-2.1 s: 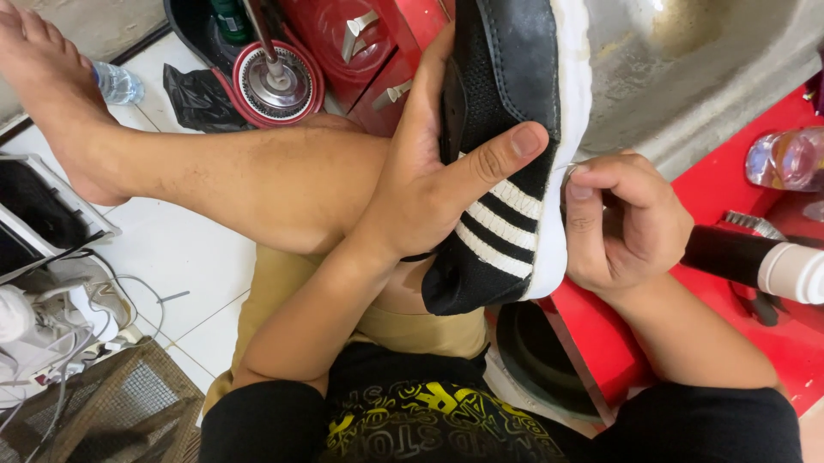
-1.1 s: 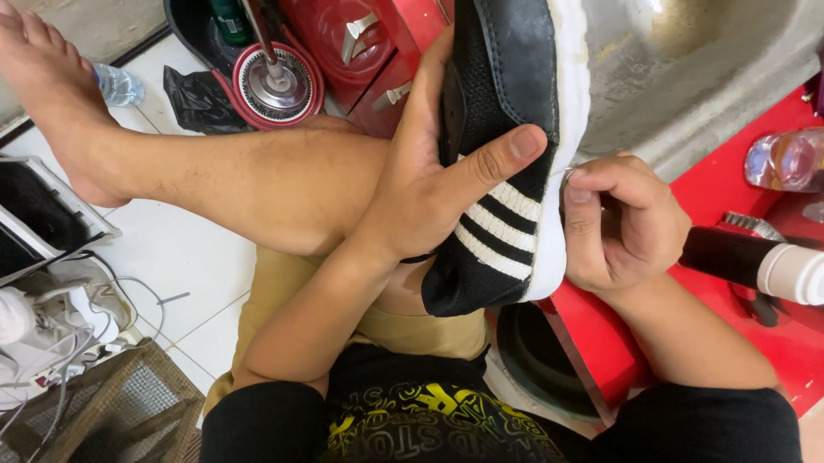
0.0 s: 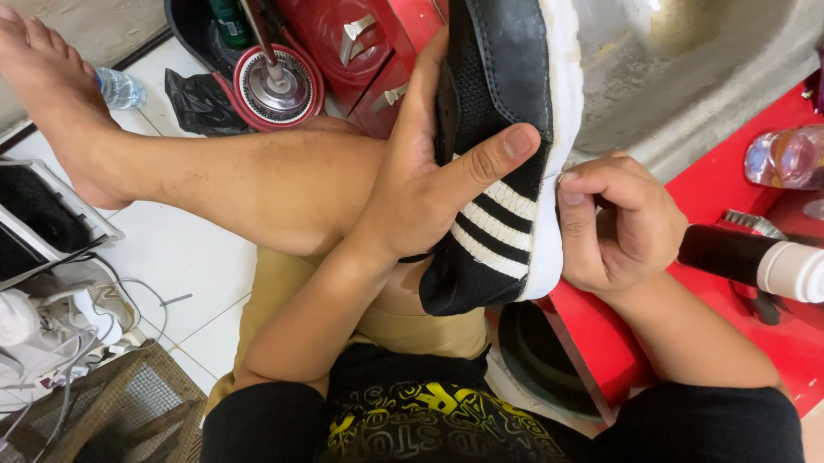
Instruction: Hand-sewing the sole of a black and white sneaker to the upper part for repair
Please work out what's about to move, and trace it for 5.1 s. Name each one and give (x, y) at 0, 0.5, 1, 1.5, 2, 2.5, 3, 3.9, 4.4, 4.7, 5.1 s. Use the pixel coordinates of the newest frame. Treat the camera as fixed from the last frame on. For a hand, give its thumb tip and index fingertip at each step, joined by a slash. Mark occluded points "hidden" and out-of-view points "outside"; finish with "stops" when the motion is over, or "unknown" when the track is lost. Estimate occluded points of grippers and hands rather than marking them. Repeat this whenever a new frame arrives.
black and white sneaker: (505, 143) (509, 148) (517, 157) (516, 158) (510, 156) (519, 173) (517, 226) (498, 147) (504, 145) (531, 156) (536, 159)
thin metal hook tool: (604, 203) (606, 199) (613, 223) (602, 219) (623, 210) (614, 247) (642, 286) (690, 189) (682, 174) (691, 185) (703, 196)
left hand: (527, 132)/(485, 24) (537, 146)/(469, 12) (553, 180)/(464, 17) (552, 181)/(470, 26) (541, 170)/(461, 24) (557, 200)/(465, 35) (543, 247)/(484, 98) (519, 134)/(518, 62) (518, 125)/(528, 72) (548, 152)/(539, 60) (557, 160)/(538, 50)
right hand: (578, 181)/(575, 180) (566, 184)/(574, 176) (579, 203)/(586, 198) (572, 213)/(582, 205) (590, 201)/(590, 196) (584, 208)/(590, 212) (623, 286)/(620, 278) (639, 176)/(640, 177) (620, 152)/(613, 154) (643, 169)/(621, 174) (645, 175)/(630, 185)

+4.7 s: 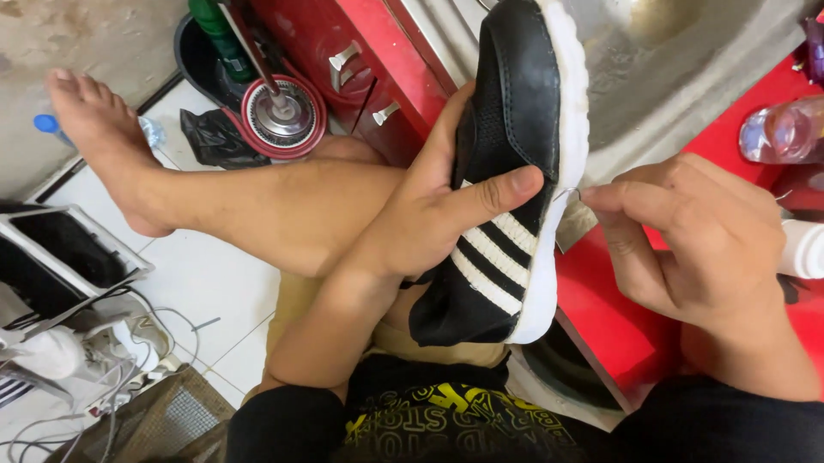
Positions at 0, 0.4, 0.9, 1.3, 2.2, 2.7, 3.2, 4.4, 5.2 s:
thin metal hook tool: (667, 195) (679, 205) (675, 215) (668, 217) (671, 207) (673, 206) (675, 206) (671, 214) (670, 216)
right hand: (621, 181)/(600, 188) (623, 187)/(610, 198) (617, 199)/(604, 205) (616, 207)/(594, 212) (620, 198)/(600, 205) (628, 188)/(604, 200) (628, 195)/(604, 205) (621, 198)/(600, 206) (612, 205)/(597, 212)

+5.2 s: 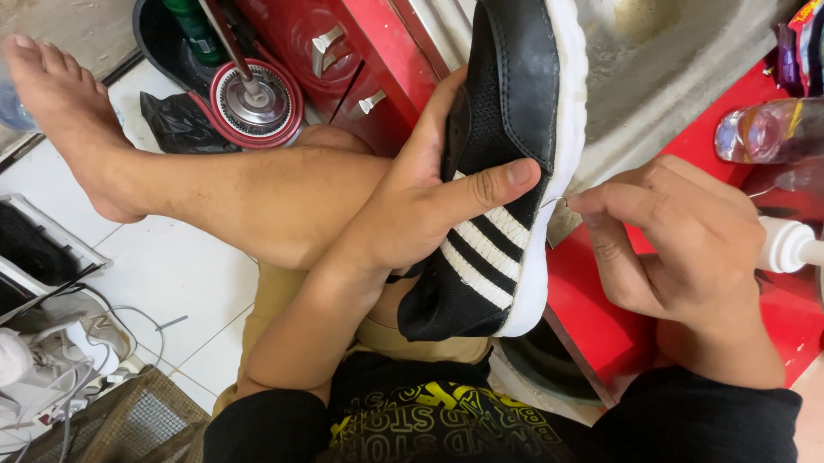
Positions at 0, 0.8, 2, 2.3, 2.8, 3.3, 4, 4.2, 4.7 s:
thin metal hook tool: (662, 199) (663, 200) (665, 199) (664, 199) (658, 205) (666, 204) (676, 190) stops
right hand: (604, 190)/(588, 197) (606, 189)/(585, 197) (604, 191)/(589, 198) (604, 190)/(586, 198) (590, 206)/(580, 215) (591, 217)/(568, 219) (629, 183)/(605, 191) (640, 175)/(605, 185) (632, 163)/(601, 174)

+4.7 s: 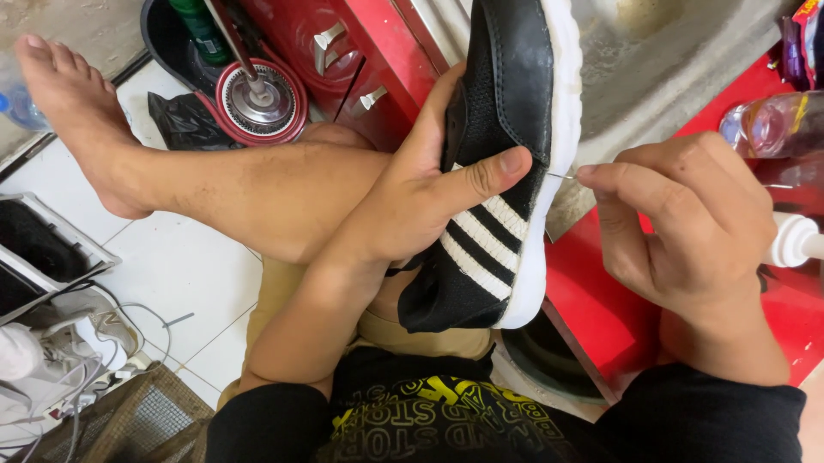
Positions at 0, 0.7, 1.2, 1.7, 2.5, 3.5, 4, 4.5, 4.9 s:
thin metal hook tool: (672, 180) (668, 191) (666, 202) (660, 201) (660, 201) (647, 194) (646, 191) (647, 201) (654, 200)
right hand: (629, 156)/(598, 166) (630, 175)/(592, 176) (612, 195)/(584, 208) (591, 204)/(568, 208) (593, 207)/(571, 216) (572, 207)/(560, 217) (573, 205)/(561, 217) (578, 215)/(556, 223) (589, 205)/(561, 216)

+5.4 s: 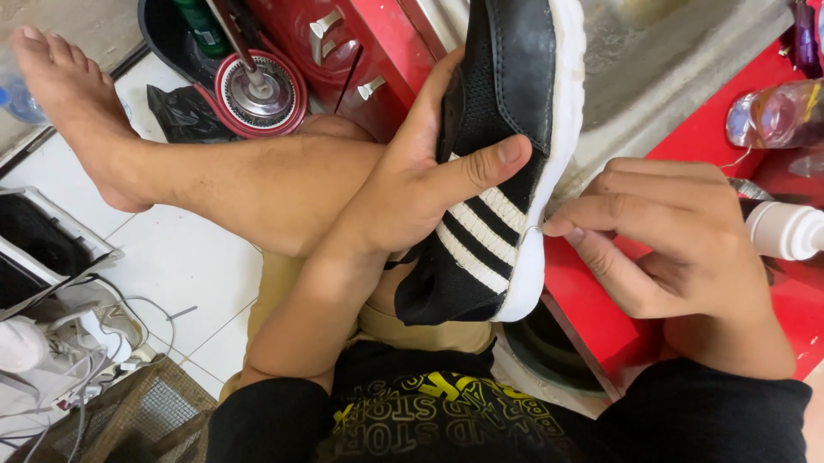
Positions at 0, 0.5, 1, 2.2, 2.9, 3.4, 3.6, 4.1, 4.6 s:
thin metal hook tool: (644, 194) (659, 193) (647, 190) (663, 216) (669, 215) (660, 218) (658, 218) (648, 212) (666, 195)
left hand: (519, 149)/(501, 50) (518, 150)/(502, 51) (513, 139)/(500, 53) (512, 133)/(499, 49) (511, 137)/(495, 48) (515, 139)/(500, 50) (512, 137)/(497, 50) (514, 142)/(499, 54) (500, 148)/(496, 54)
right hand: (566, 212)/(552, 222) (591, 198)/(559, 209) (572, 211)/(557, 220) (582, 219)/(564, 210) (605, 214)/(573, 230) (575, 222)/(560, 233) (573, 223)/(558, 239) (572, 230)/(559, 241) (598, 190)/(593, 183)

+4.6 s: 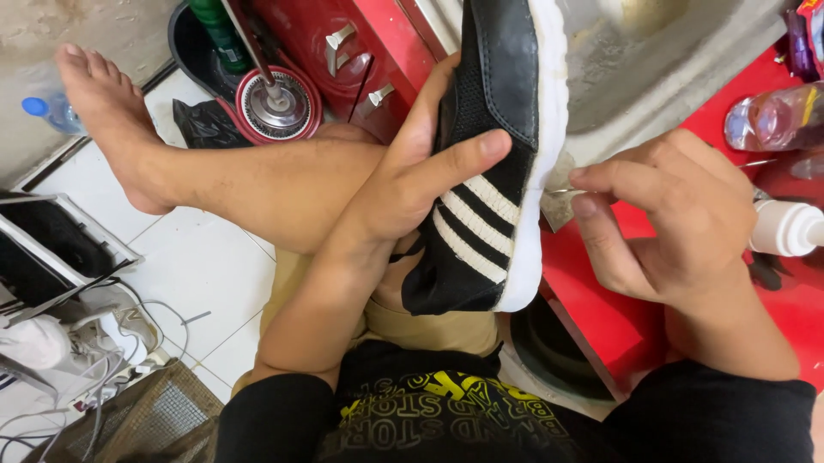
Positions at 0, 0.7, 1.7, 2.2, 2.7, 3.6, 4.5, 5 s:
black and white sneaker: (492, 147) (483, 221) (494, 199) (487, 193) stops
thin metal hook tool: (654, 181) (619, 213) (666, 146) (664, 149) (664, 147) (667, 150) stops
left hand: (497, 137)/(494, 56) (500, 212)/(497, 142) (524, 161)/(464, 57) (511, 158)/(455, 55) stops
right hand: (591, 179)/(586, 172) (571, 229)/(555, 235) (618, 152)/(569, 155) (615, 162)/(572, 161) stops

